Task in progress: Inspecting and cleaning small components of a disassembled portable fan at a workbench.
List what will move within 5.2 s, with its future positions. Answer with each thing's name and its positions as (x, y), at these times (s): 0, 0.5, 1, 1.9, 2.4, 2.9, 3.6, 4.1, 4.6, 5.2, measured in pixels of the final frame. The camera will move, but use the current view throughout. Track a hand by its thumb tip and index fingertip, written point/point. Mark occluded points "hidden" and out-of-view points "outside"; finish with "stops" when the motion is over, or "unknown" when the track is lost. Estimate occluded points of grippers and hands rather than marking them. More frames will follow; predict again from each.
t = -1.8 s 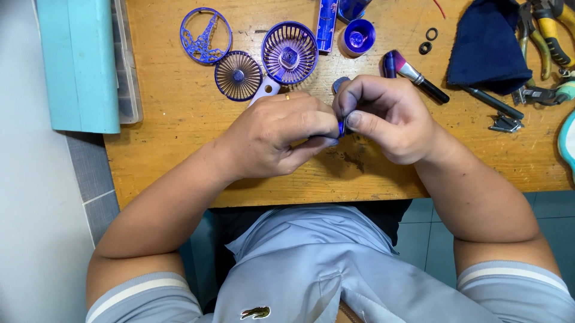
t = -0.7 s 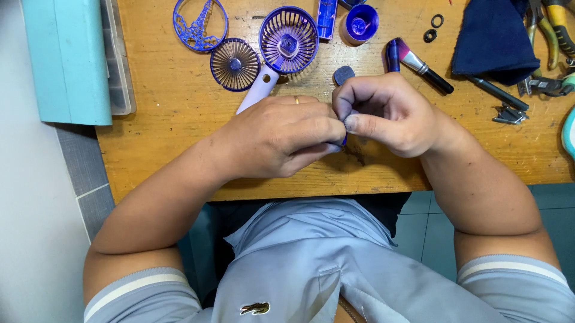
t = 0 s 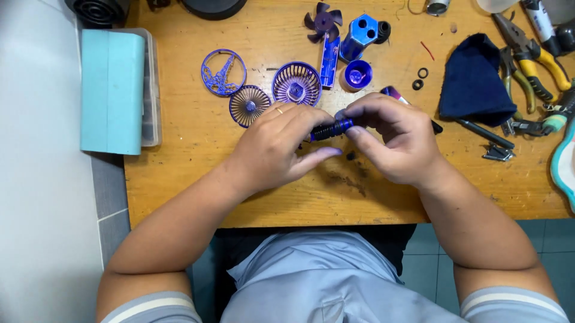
blue cylinder wrapped in black rubber rings: (331, 130) (335, 124) (335, 128) (333, 128) (340, 125) (339, 118) (338, 134) (336, 140) (333, 139) (329, 139)
left hand: (338, 149)/(330, 120) (330, 135)/(331, 119) (332, 136)/(332, 121) (327, 137)/(326, 121) (334, 141)/(333, 112) (320, 126)/(320, 108) (318, 143)/(312, 136) (315, 143)/(307, 140) (311, 145)/(305, 142) (307, 143)/(306, 142)
right hand: (352, 129)/(349, 112) (349, 127)/(352, 111) (344, 129)/(346, 117) (344, 132)/(346, 119) (352, 129)/(360, 110) (358, 122)/(362, 108) (358, 139)/(353, 130) (352, 147)/(358, 145) (345, 146)/(344, 139) (341, 145)/(344, 145)

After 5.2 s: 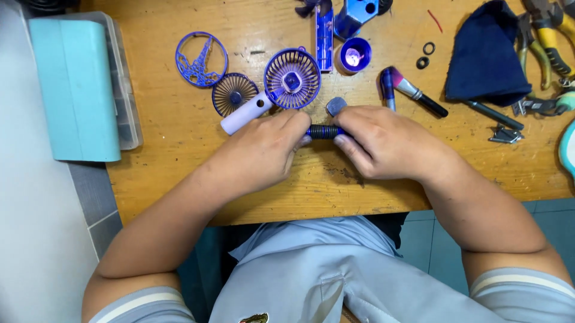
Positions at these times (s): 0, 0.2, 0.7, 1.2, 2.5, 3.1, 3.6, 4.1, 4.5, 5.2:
blue cylinder wrapped in black rubber rings: (324, 132) (323, 133) (331, 135) (336, 146) (334, 153) (343, 141) (339, 133) (330, 144) (328, 155) (331, 158)
left hand: (300, 137)/(299, 136) (299, 136)/(300, 138) (313, 146)/(307, 141) (317, 149)/(310, 145) (313, 148)/(315, 149) (323, 150)/(313, 143) (334, 177)/(327, 126) (330, 164)/(329, 135) (332, 177)/(328, 145) (332, 178)/(329, 154)
right hand: (338, 138)/(341, 136) (336, 137)/(337, 138) (349, 139)/(349, 138) (345, 156)/(350, 147) (343, 152)/(344, 146) (353, 145)/(351, 129) (354, 120)/(349, 114) (348, 131)/(342, 122) (343, 139)/(336, 133) (342, 140)/(336, 137)

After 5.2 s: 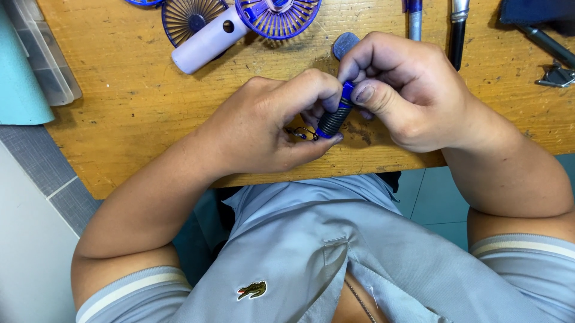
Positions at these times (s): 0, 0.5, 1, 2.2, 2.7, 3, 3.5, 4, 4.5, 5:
blue cylinder wrapped in black rubber rings: (335, 111) (332, 102) (333, 102) (327, 58) (326, 67) (328, 73) (330, 77) (331, 82) (337, 85) (335, 86)
left hand: (335, 138)/(333, 108) (329, 131)/(332, 93) (334, 130)/(332, 89) (333, 97)/(320, 48) (330, 103)/(320, 63) (332, 108)/(321, 71) (332, 113)/(322, 75) (332, 116)/(321, 79) (329, 121)/(316, 84) (328, 121)/(320, 81)
right hand: (353, 86)/(344, 81) (345, 80)/(345, 75) (345, 70)/(346, 71) (338, 77)/(350, 53) (336, 84)/(349, 63) (339, 93)/(348, 70) (340, 98)/(351, 74) (337, 104)/(351, 80) (335, 115)/(354, 84) (337, 114)/(352, 87)

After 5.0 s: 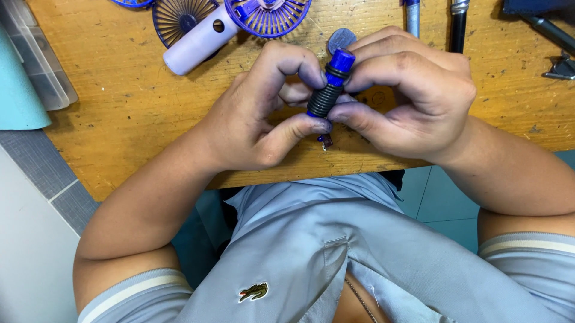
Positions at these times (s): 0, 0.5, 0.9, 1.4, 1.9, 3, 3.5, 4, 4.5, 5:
blue cylinder wrapped in black rubber rings: (330, 84) (327, 90) (327, 95) (324, 87) (329, 83) (326, 77) (312, 63) (307, 36) (309, 58) (316, 74)
thin black rubber O-ring: hidden hidden hidden hidden hidden hidden hidden hidden (346, 28) (360, 50)
left hand: (324, 121)/(314, 80) (329, 130)/(310, 72) (331, 136)/(312, 83) (324, 126)/(318, 72) (319, 100)/(317, 69) (328, 98)/(321, 53) (313, 76)/(324, 47) (300, 54)/(313, 12) (323, 72)/(326, 31) (322, 84)/(328, 48)
right hand: (333, 113)/(348, 85) (332, 119)/(354, 75) (332, 123)/(349, 89) (329, 114)/(343, 83) (346, 76)/(351, 44) (342, 88)/(342, 64) unknown

